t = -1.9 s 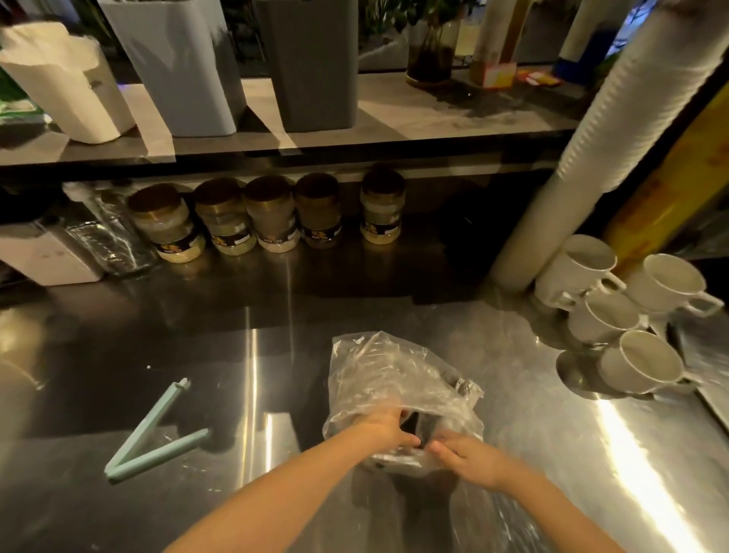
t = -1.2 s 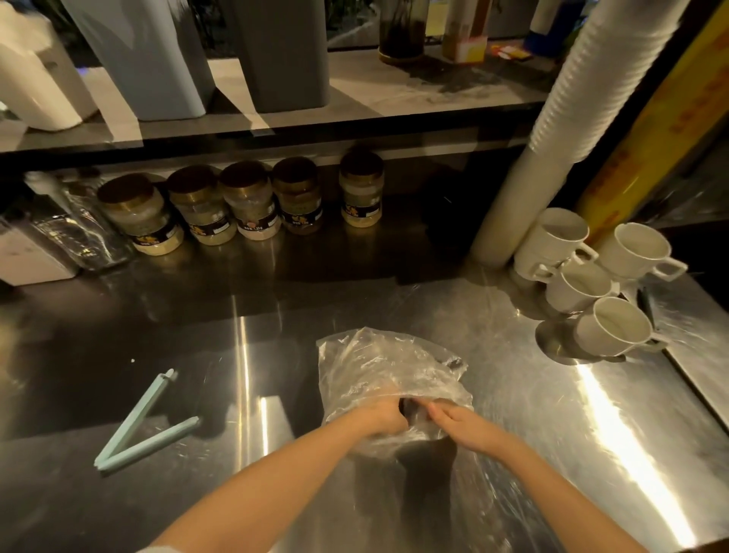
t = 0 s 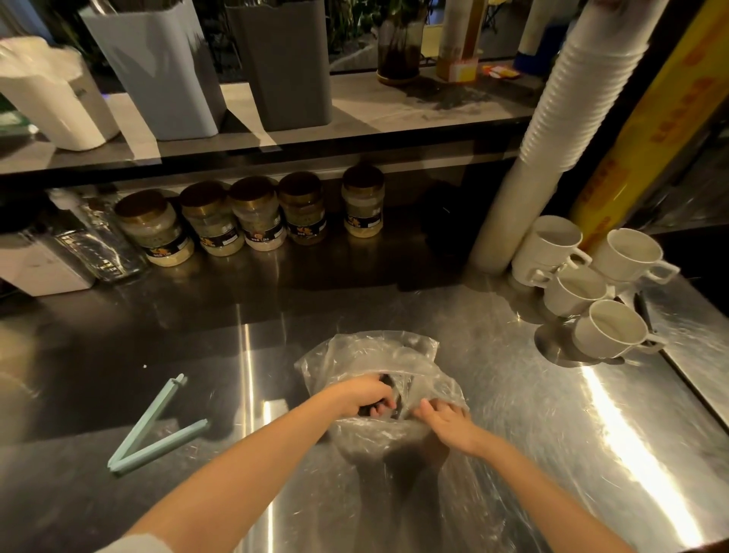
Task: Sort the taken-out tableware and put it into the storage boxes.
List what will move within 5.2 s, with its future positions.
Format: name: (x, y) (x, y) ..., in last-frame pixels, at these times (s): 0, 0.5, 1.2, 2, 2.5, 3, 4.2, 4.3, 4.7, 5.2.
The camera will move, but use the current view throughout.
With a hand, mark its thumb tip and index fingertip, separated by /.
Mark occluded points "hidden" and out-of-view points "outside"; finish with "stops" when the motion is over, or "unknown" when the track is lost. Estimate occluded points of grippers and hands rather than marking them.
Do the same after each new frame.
clear plastic bag: (385, 388) (389, 389) (383, 361) (385, 403) stops
bunch of black plastic forks: (382, 397) (387, 392) (377, 357) (347, 314) (360, 277) (314, 239) outside outside outside outside
left hand: (387, 407)/(391, 402) (400, 402)/(392, 399) (394, 359)/(400, 363) (326, 357)/(335, 369) (298, 309)/(340, 324) (269, 278)/(291, 279) outside outside outside outside
right hand: (421, 401)/(411, 410) (421, 392)/(400, 405) (430, 362)/(402, 383) (401, 309)/(355, 291) (344, 250)/(337, 237) (289, 220)/(279, 233) outside outside outside outside

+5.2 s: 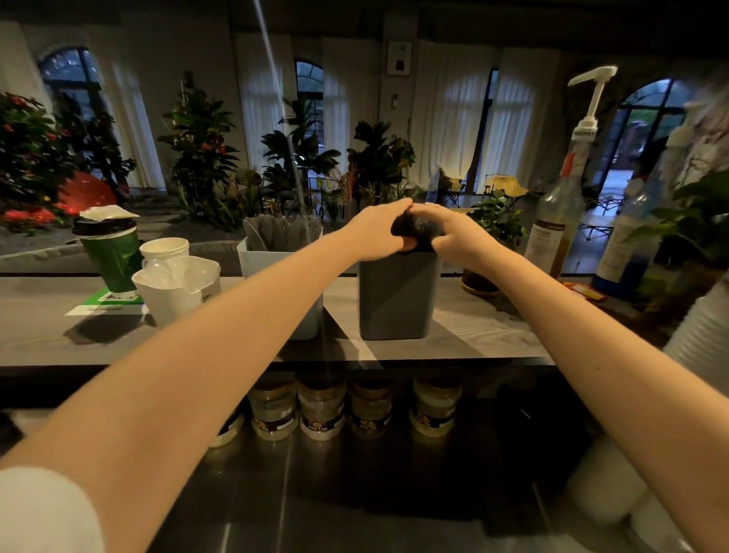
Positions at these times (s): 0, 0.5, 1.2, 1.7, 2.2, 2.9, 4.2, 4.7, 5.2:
left hand: (411, 239)/(410, 198) (402, 234)/(405, 203) (462, 495)/(469, 529) outside outside outside outside outside outside
right hand: (440, 241)/(407, 206) (435, 264)/(416, 211) (500, 518)/(481, 495) outside outside outside outside outside outside

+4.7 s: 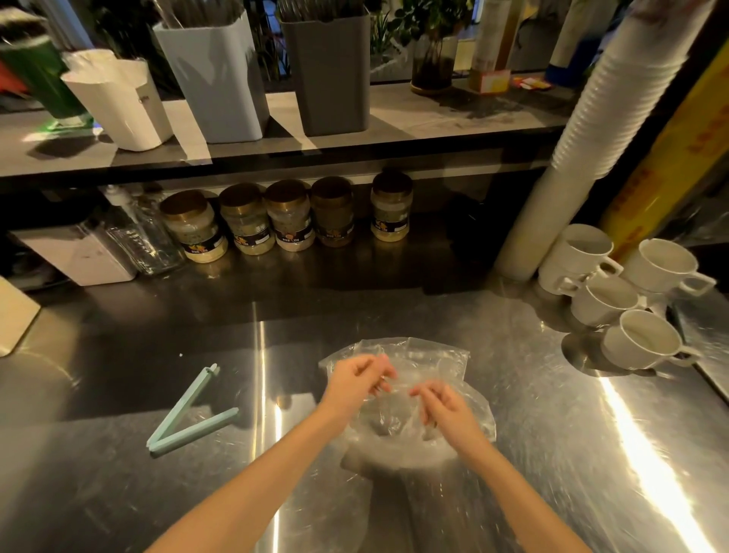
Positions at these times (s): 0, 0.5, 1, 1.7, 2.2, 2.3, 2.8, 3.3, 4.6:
clear plastic bag: (410, 399) (407, 389) (382, 356) (356, 350) (340, 343) (341, 343) (332, 349) (328, 355) (420, 345)
bunch of clear plastic spoons: hidden (469, 351) (487, 332) (452, 327) (423, 338) (417, 340) (393, 350) (399, 348) (364, 310)
left hand: (384, 359)/(394, 373) (356, 333)/(357, 337) (312, 299)/(320, 293) (396, 402)/(386, 404) (358, 363)/(353, 353) (367, 362)/(359, 359) (359, 360)/(360, 363) (368, 358)/(366, 363) (363, 325)/(371, 343)
right hand: (420, 392)/(411, 400) (452, 361)/(457, 360) (457, 332)/(464, 334) (429, 332)/(425, 336) (389, 349)/(387, 354) (385, 359)/(384, 358) (375, 353)/(389, 346) (379, 356)/(377, 363) (404, 306)/(443, 279)

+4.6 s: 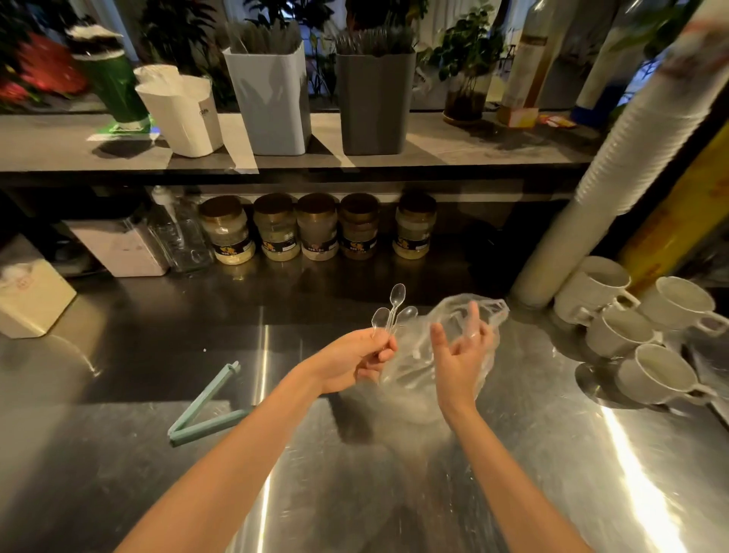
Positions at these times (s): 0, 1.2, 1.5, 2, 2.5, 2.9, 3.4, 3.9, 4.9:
clear plastic bag: (439, 359) (446, 375) stops
bunch of clear plastic spoons: (392, 319) (436, 311) (397, 317) (328, 319) (259, 271) (218, 219) (182, 147) (138, 26) (173, 78)
left hand: (389, 334)/(396, 351) (389, 312)/(379, 301) (399, 295)/(401, 277) (328, 283)/(336, 270) (253, 229)/(258, 234) (217, 185)/(218, 184) (176, 95)/(179, 106) (129, 2)/outside (173, 81)/(169, 68)
right hand: (431, 318)/(468, 296) (421, 311)/(409, 320) (370, 336)/(361, 329) (297, 328)/(290, 317) (241, 279)/(227, 260) (214, 236)/(218, 195) (162, 140)/(159, 136) (163, 60)/(136, 27) (163, 81)/(196, 82)

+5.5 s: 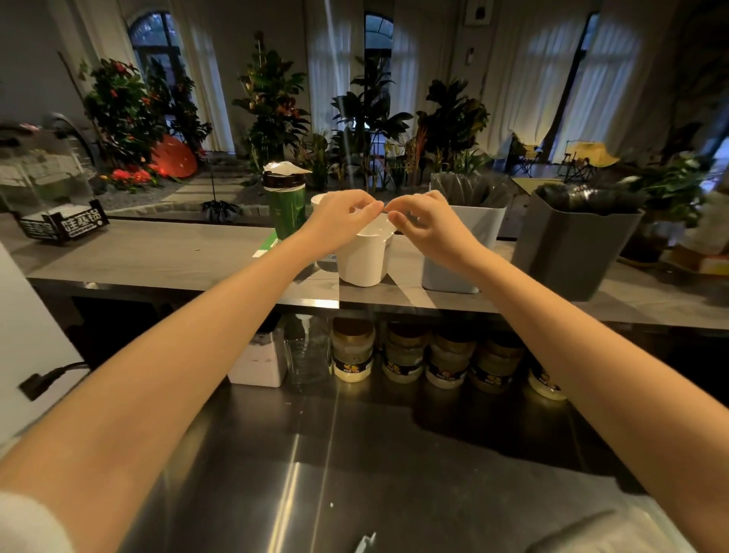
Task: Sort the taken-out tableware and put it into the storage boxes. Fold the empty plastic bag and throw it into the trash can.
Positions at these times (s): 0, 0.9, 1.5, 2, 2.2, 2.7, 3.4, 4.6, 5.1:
clear plastic bag: (609, 534) (609, 534) outside (553, 552) outside outside outside outside outside
left hand: (380, 200)/(382, 209) outside outside outside/(461, 544) outside (454, 504)/(442, 514) (457, 480)/(443, 494) (407, 478)/(394, 488) (439, 483)/(431, 498)
right hand: (388, 212)/(381, 211) outside outside outside outside (646, 534)/(641, 535) (615, 511)/(626, 522) (607, 494)/(609, 508) (565, 536)/(548, 544)

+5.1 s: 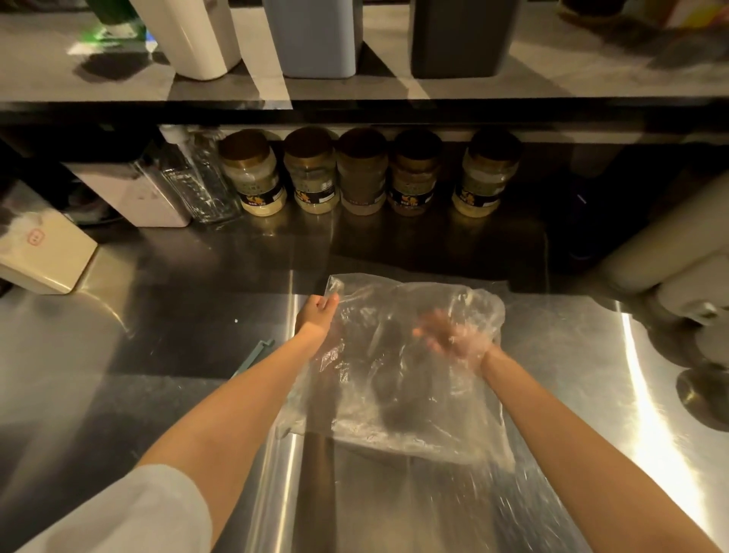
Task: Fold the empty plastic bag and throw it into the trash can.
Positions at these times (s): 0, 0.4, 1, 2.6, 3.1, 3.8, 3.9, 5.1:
clear plastic bag: (399, 367) (402, 375) (429, 363) (409, 366) (415, 370) (427, 362) (424, 363) (355, 310)
single clear plastic spoon: hidden hidden hidden hidden hidden (364, 260) (345, 238) outside
left hand: (334, 295)/(330, 308) (331, 292)/(317, 291) (418, 308)/(421, 325) (382, 343)/(393, 342) (389, 364)/(393, 361) (367, 281)/(373, 264) (351, 255)/(359, 237) outside
right hand: (433, 325)/(423, 332) (424, 340)/(423, 335) (468, 356)/(448, 337) (413, 372)/(410, 352) (419, 376)/(423, 362) (421, 343)/(415, 336) (412, 340)/(412, 329) (338, 309)/(357, 307)

